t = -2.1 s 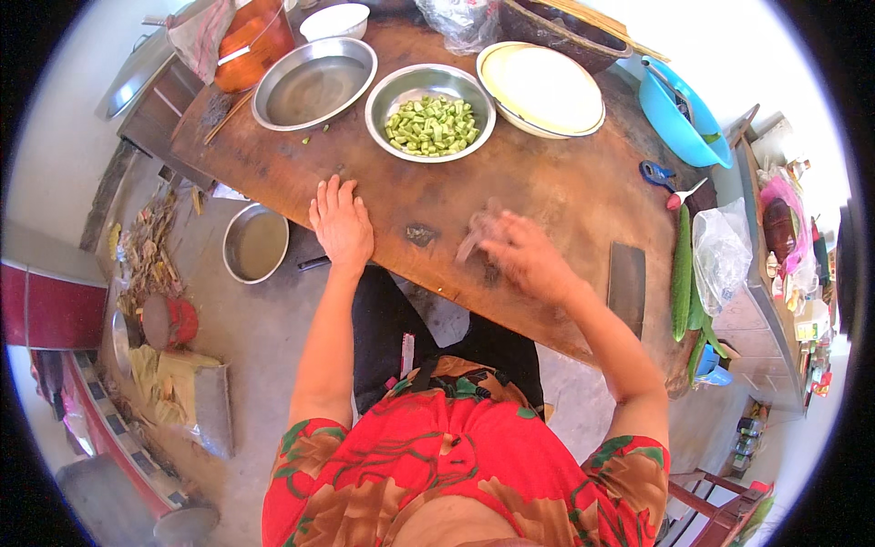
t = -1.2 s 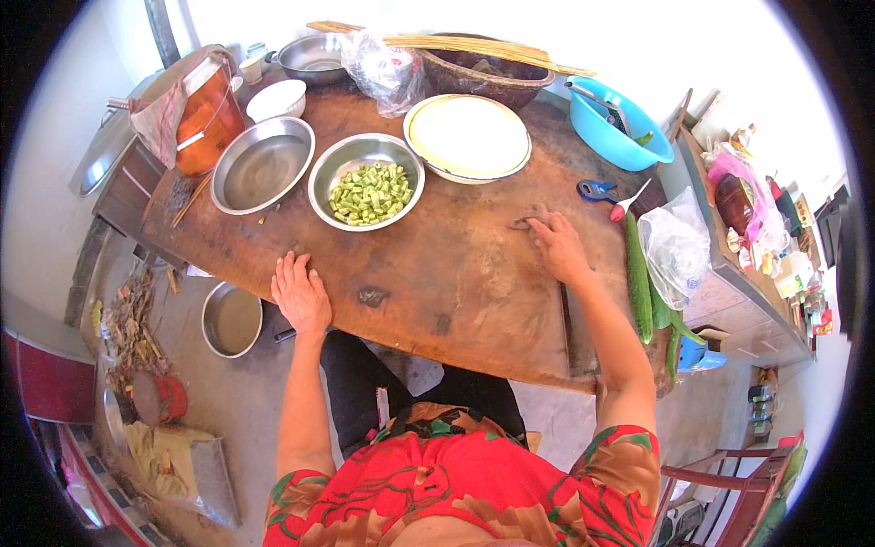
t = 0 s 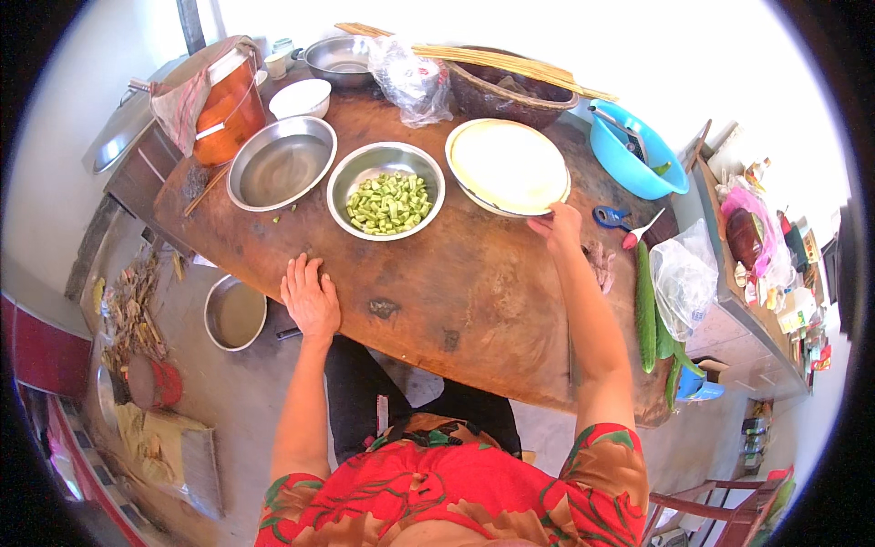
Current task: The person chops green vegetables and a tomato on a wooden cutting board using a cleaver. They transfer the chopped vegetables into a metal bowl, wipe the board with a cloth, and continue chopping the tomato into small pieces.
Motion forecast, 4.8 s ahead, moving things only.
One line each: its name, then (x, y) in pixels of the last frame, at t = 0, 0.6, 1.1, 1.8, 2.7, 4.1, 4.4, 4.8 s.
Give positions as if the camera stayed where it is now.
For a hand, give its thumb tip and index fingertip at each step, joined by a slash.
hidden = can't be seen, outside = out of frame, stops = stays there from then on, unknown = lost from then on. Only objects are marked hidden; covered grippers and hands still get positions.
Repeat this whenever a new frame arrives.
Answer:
enamel bowl with cream lid: (507, 168) (548, 199) (533, 199) (490, 157) stops
tomato: hidden (524, 138) (524, 138) hidden hidden (462, 298) (460, 303) (458, 313)
left hand: (325, 277)/(316, 261) (326, 277)/(319, 261) (324, 278)/(317, 262) (324, 280)/(316, 262) (327, 287)/(319, 269) (344, 284)/(330, 262) (457, 324)/(451, 282) (452, 330)/(452, 299)
right hand: (549, 201)/(542, 200) (584, 247)/(581, 243) (574, 243)/(569, 240) (524, 191)/(519, 194) (546, 151)/(537, 145) (457, 320)/(469, 283) (471, 320)/(480, 280) (601, 400)/(618, 372)

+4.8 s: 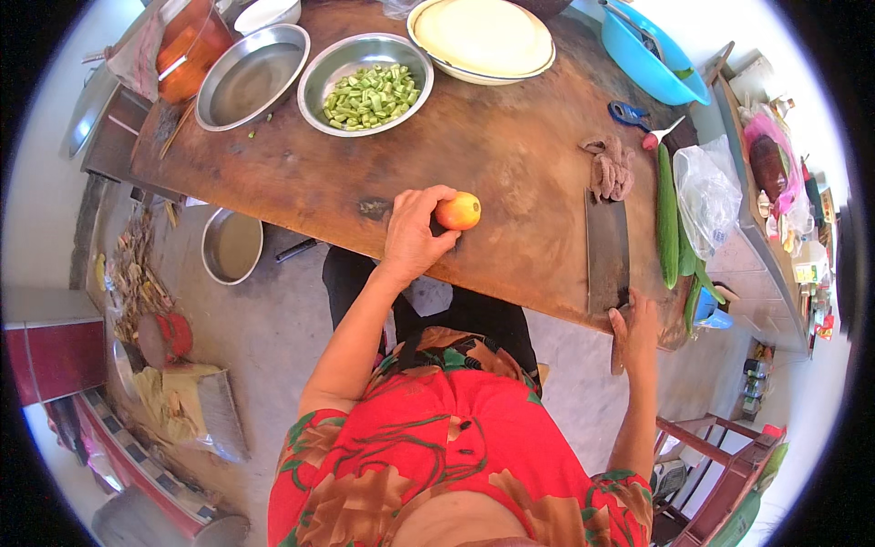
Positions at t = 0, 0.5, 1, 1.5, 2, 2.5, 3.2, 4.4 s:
cleaver with wooden handle: (607, 263) (594, 273) (523, 216) (473, 230) (459, 218) (406, 189) (586, 177) (585, 185)
tomato: (458, 211) (437, 220) (433, 228) (431, 228) (431, 228) (426, 231) (413, 229) (404, 181)
left hand: (453, 231)/(450, 195) (438, 242)/(428, 207) (442, 248)/(425, 216) (442, 245)/(430, 223) (441, 241)/(430, 219) (439, 243)/(424, 220) (420, 248)/(395, 227) (432, 208)/(428, 197)
right hand: (619, 314)/(636, 285) (594, 343)/(607, 300) (556, 309)/(569, 248) (542, 304)/(523, 252) (534, 287)/(505, 235) (484, 258)/(454, 204) (588, 237)/(582, 224) (581, 235)/(581, 223)

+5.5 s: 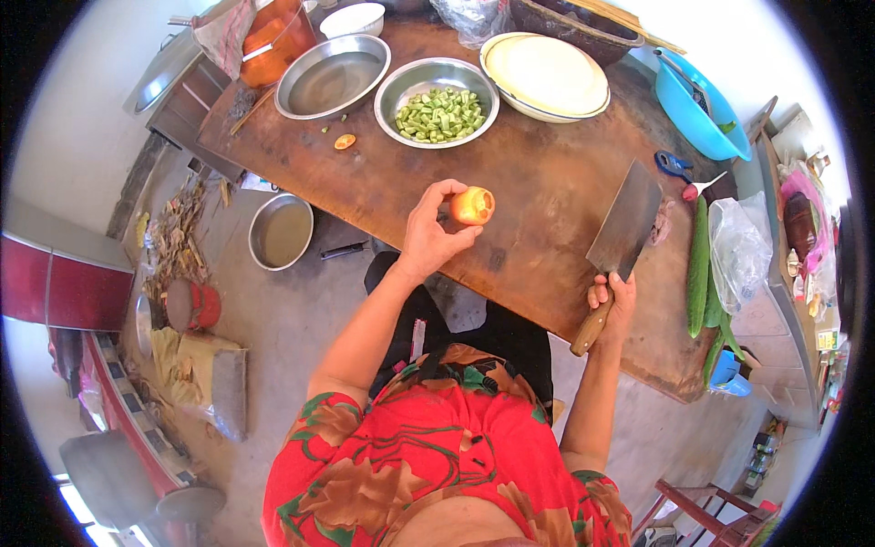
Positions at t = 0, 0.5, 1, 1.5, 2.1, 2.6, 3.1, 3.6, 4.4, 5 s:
cleaver with wooden handle: (623, 230) (623, 231) (618, 226) (527, 215) (506, 237) (496, 233) (478, 213) (488, 226) (465, 238) (492, 199)
tomato: (472, 206) (468, 230) (470, 234) (461, 225) (463, 229) (461, 229) (455, 233) (455, 232) (448, 241) (450, 248)
left hand: (477, 228)/(463, 186) (483, 253)/(461, 209) (487, 250)/(461, 222) (475, 238)/(453, 219) (477, 238)/(456, 218) (480, 236)/(458, 216) (474, 247)/(450, 227) (462, 251)/(443, 232) (459, 254)/(443, 238) (455, 270)/(438, 252)
right hand: (613, 273)/(616, 265) (614, 273)/(618, 264) (607, 273)/(613, 261) (566, 280)/(573, 215) (571, 307)/(546, 242) (559, 303)/(533, 234) (525, 265)/(503, 207) (554, 293)/(527, 235) (528, 295)/(494, 241) (540, 269)/(539, 198)

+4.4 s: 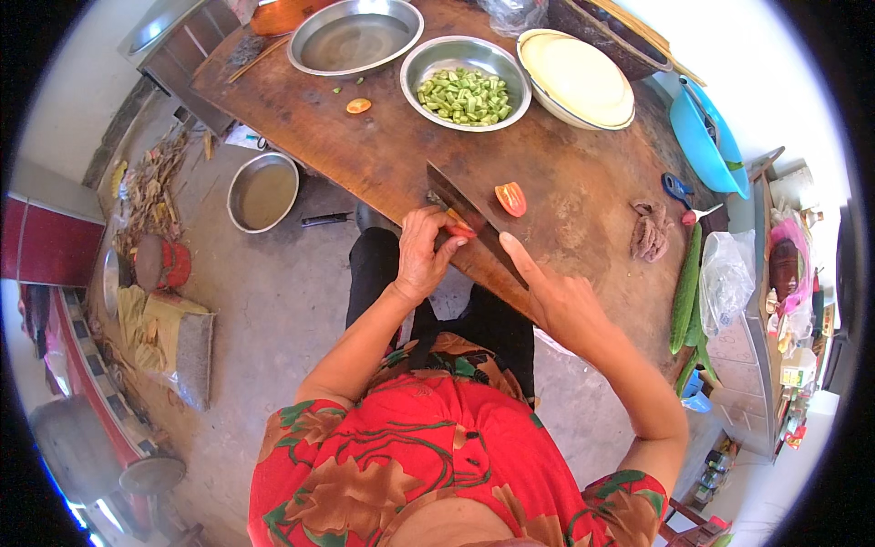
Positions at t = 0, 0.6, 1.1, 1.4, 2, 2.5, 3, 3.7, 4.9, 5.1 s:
cleaver with wooden handle: (479, 227) (515, 192) (567, 215) (586, 232) (570, 247) (552, 234) (545, 234) (546, 235) (585, 248) (594, 252)
tomato: (457, 226) (456, 234) (458, 233) (432, 184) stops
tomato wedge: (510, 198) (510, 198) (510, 198) (510, 198) (515, 200) (519, 214) stops
left hand: (464, 240)/(451, 223) (456, 256)/(444, 236) (454, 244)/(461, 218) (440, 195)/(440, 168) (508, 216)/(511, 192) (504, 222)/(510, 211) (504, 216)/(510, 208) (502, 216)/(507, 209) (500, 216)/(523, 191) (503, 219)/(526, 199)
right hand: (533, 292)/(510, 234) (551, 269)/(565, 200) (570, 294)/(608, 239) (575, 306)/(621, 257) (565, 318)/(605, 268) (583, 307)/(588, 250) (590, 308)/(579, 254) (592, 307)/(582, 254) (595, 326)/(626, 266) (594, 327)/(630, 269)

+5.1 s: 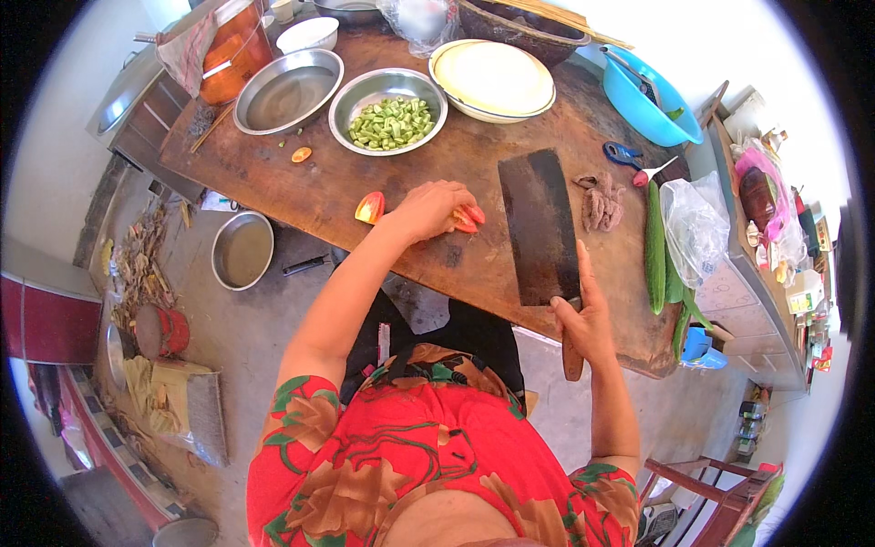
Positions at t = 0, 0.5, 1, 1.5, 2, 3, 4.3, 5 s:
cleaver with wooden handle: (540, 235) (525, 237) (511, 245) (505, 217) (495, 239) (492, 253) (476, 243) (468, 246)
tomato wedge: (468, 217) (481, 218) (478, 224) (479, 223) hidden hidden (488, 209) (488, 209)
tomato wedge: (413, 215) (413, 215) (413, 215) (413, 215) (413, 215) (416, 226) (432, 236) (427, 236)
left hand: (452, 227)/(470, 204) (477, 239)/(472, 211) (480, 239)/(475, 218) (478, 237)/(471, 217) (475, 234)/(470, 225) (436, 244)/(418, 208) (432, 241)/(427, 227) (433, 239)/(427, 228)
right hand: (558, 307)/(581, 243) (556, 305)/(560, 244) (550, 307)/(541, 247) (541, 276)/(530, 213) (531, 302)/(525, 238) (527, 311)/(526, 247) (524, 308)/(516, 241) (514, 302)/(506, 235)

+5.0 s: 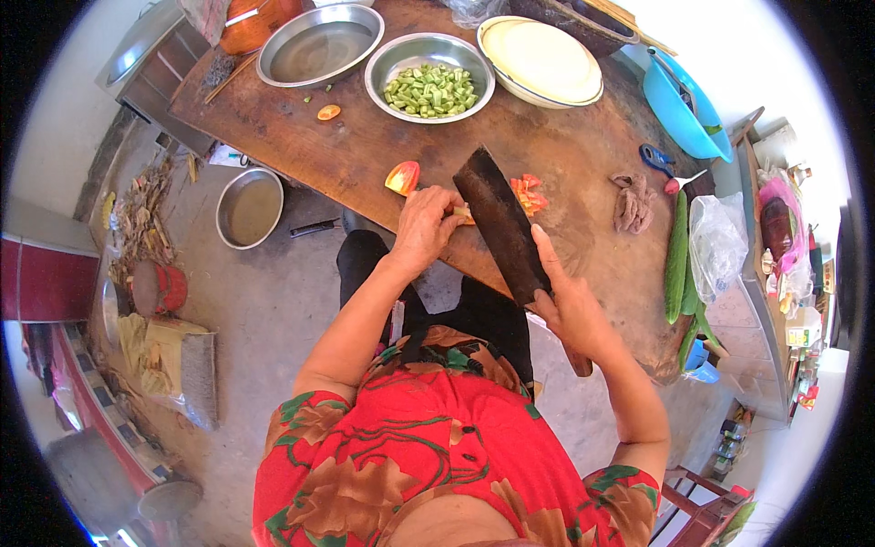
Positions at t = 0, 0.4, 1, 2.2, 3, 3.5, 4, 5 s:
cleaver with wooden handle: (503, 230) (493, 223) (522, 221) (481, 218) (552, 232) (537, 240) (520, 236) (499, 234)
tomato: (403, 178) (403, 178) (403, 178) (403, 178) (403, 178) (403, 178) (443, 200) (456, 215)
tomato wedge: (462, 215) (458, 212) (459, 215) (499, 206) (499, 206) (499, 206) hidden hidden
left hand: (461, 216)/(458, 205) (460, 217)/(457, 202) (450, 221)/(450, 213) (451, 214)/(453, 206) (430, 209)/(428, 202) (382, 163)/(373, 145) (453, 218)/(435, 200) (464, 234)/(452, 218)
right hand: (542, 294)/(545, 224) (529, 280)/(532, 213) (551, 292)/(565, 226) (533, 279)/(514, 214) (556, 299)/(589, 240) (544, 307)/(577, 251) (535, 306)/(563, 245) (542, 303)/(541, 239)

